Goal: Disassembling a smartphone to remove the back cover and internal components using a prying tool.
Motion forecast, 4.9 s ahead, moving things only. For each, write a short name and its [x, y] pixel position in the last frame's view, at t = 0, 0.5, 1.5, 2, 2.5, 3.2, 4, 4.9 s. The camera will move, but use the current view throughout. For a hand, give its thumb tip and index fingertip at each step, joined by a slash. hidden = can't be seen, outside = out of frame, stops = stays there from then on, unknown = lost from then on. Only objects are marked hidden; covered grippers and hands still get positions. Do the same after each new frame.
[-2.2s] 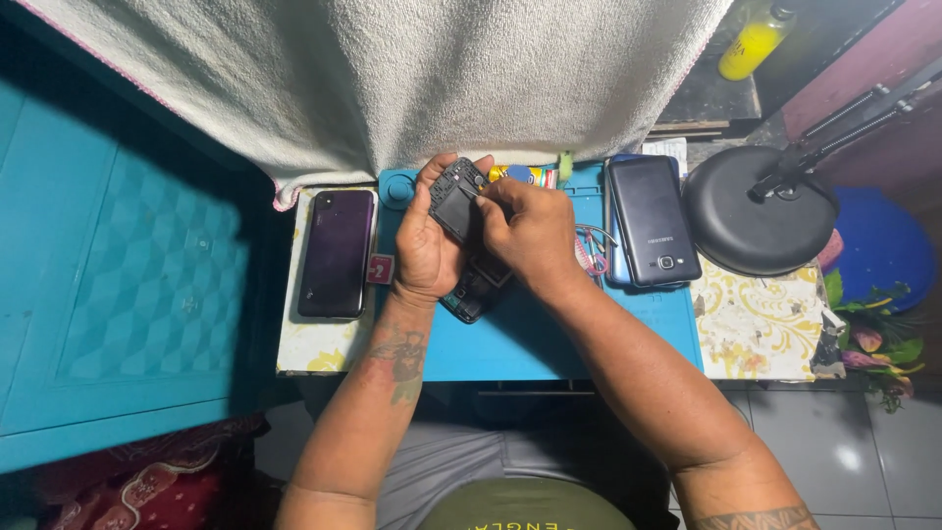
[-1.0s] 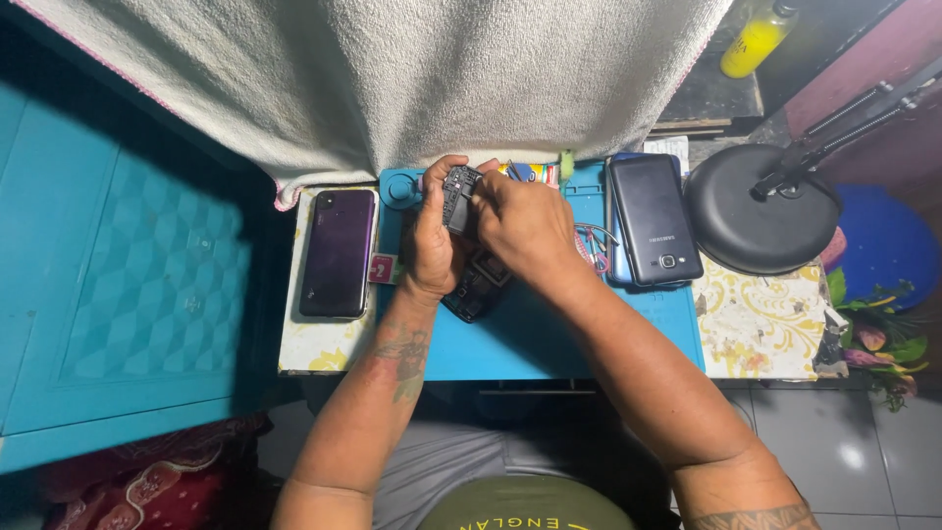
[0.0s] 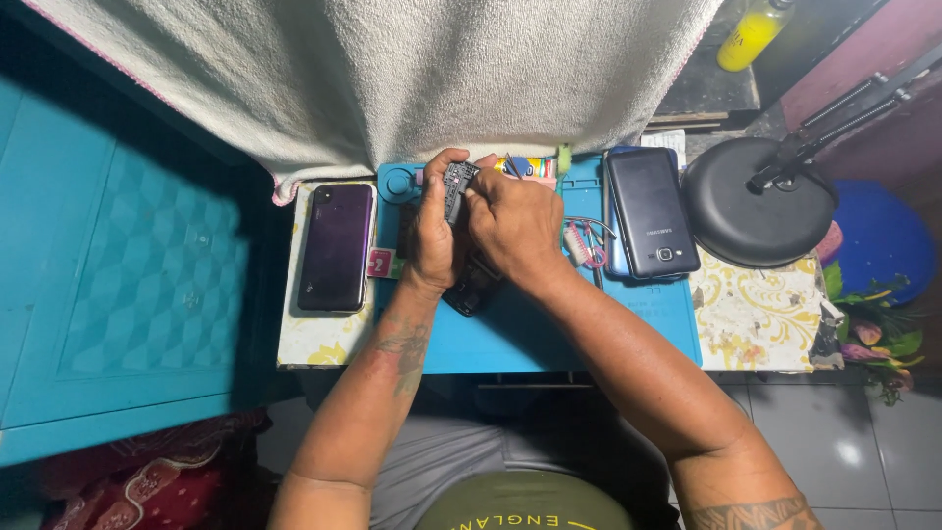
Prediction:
black phone midframe: [458, 191] [457, 191] [452, 190] [454, 191] [453, 190] [462, 183] [461, 233] [465, 231]
left hand: [435, 177]/[461, 154] [431, 176]/[464, 155] [418, 176]/[460, 156] [417, 179]/[462, 153] [402, 177]/[464, 139] [439, 183]/[450, 125] [433, 178]/[470, 158] [439, 187]/[476, 167]
right hand: [474, 190]/[479, 205] [478, 191]/[479, 212] [469, 199]/[474, 212] [471, 197]/[475, 222] [466, 199]/[471, 221] [479, 191]/[482, 211] [478, 177]/[474, 176] [490, 175]/[490, 178]

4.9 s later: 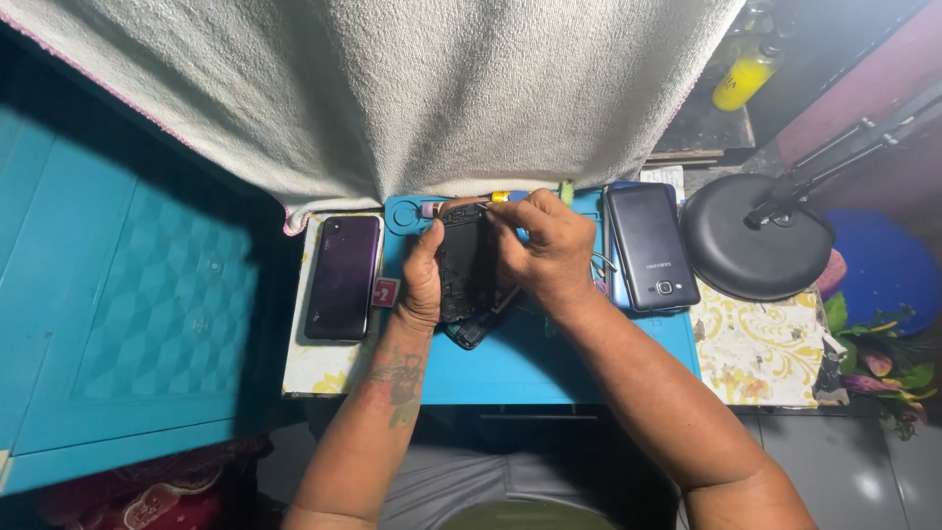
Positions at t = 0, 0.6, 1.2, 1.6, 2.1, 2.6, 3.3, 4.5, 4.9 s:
gray phone back cover: [464, 252] [466, 251] [471, 257] [475, 263] [470, 270] [471, 262] [469, 254] [469, 253] [463, 258]
thin metal prying tool: [490, 209] [494, 211] [507, 216] [510, 224] [512, 235] [509, 225] [509, 223] [502, 215] [501, 224]
left hand: [443, 223]/[479, 204] [445, 227]/[485, 214] [465, 222]/[498, 217] [476, 230]/[510, 240] [482, 226]/[510, 255] [486, 223]/[508, 246] [462, 223]/[492, 224] [460, 220]/[493, 217] [480, 207]/[499, 209]
right hand: [492, 212]/[492, 215] [494, 212]/[500, 210] [509, 217]/[515, 218] [521, 224]/[527, 231] [514, 251]/[526, 255] [514, 226]/[521, 235] [515, 221]/[516, 218] [507, 213]/[507, 218] [505, 220]/[505, 226]

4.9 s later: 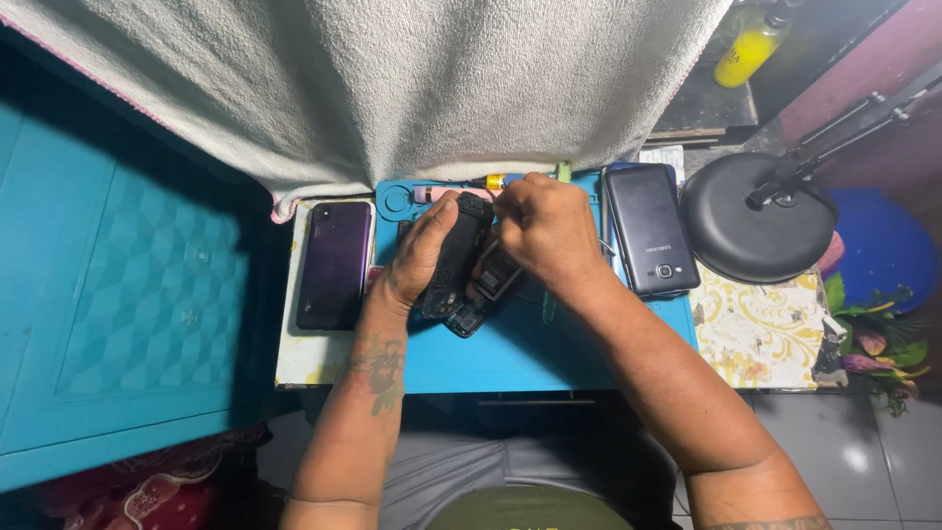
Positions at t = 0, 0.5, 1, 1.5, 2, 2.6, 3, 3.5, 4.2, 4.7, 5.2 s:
black phone midframe: [455, 258] [451, 266] [446, 272] [443, 275] [444, 271] [447, 268] [449, 268] [449, 268] [453, 271] [453, 277] [455, 283]
gray phone back cover: [458, 244] [456, 252] [452, 260] [449, 262] [450, 254] [451, 253] [454, 253] [454, 253] [460, 258] [459, 265] [460, 272]
thin metal prying tool: [497, 208] [496, 219] [496, 230] [494, 229] [498, 210] [496, 216] [497, 216] [495, 216] [502, 226] [507, 234] [510, 243]
left hand: [474, 190]/[494, 192] [460, 210]/[487, 216] [465, 222]/[485, 244] [462, 220]/[478, 246] [451, 204]/[490, 244] [447, 208]/[497, 247] [448, 210]/[496, 240] [448, 216]/[492, 239] [464, 224]/[496, 260] [471, 220]/[492, 248] [479, 231]/[498, 258]
right hand: [500, 204]/[500, 210] [501, 212]/[498, 210] [504, 223]/[510, 232] [501, 233]/[507, 239] [513, 212]/[506, 206] [505, 218]/[500, 213] [505, 218]/[499, 211] [503, 217]/[500, 215] [508, 216]/[499, 219] [513, 235]/[517, 246] [510, 233]/[516, 242]

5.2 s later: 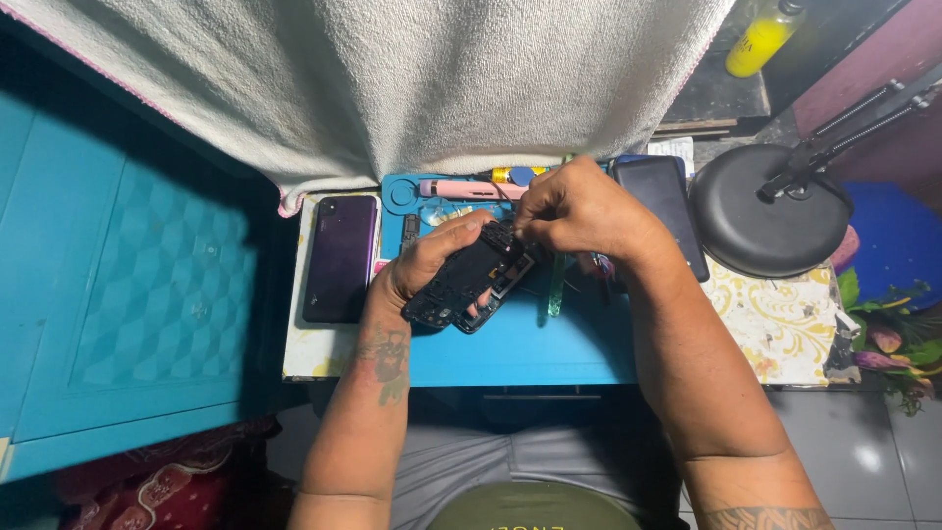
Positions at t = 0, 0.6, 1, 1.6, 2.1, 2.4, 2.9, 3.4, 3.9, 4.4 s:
black phone midframe: [461, 277] [454, 281] [459, 284] [453, 267] [457, 243] [455, 232] [440, 220] [452, 223] [488, 198] [393, 245]
gray phone back cover: [467, 266] [462, 270] [466, 275] [459, 254] [456, 228] [450, 216] [431, 204] [430, 201] [425, 212] [341, 242]
left hand: [485, 224]/[504, 252] [479, 230]/[494, 260] [478, 231]/[509, 251] [455, 217]/[479, 237] [434, 179]/[494, 183] [423, 174]/[466, 148] [385, 174]/[425, 143] [375, 176]/[409, 140] [378, 174]/[407, 143] [308, 204]/[303, 179]
right hand: [517, 227]/[523, 236] [507, 235]/[522, 242] [510, 227]/[540, 245] [527, 220]/[550, 232] [525, 205]/[536, 224] [512, 207]/[509, 217] [499, 222]/[505, 243] [490, 232]/[509, 249] [517, 206]/[543, 226] [423, 251]/[442, 274]

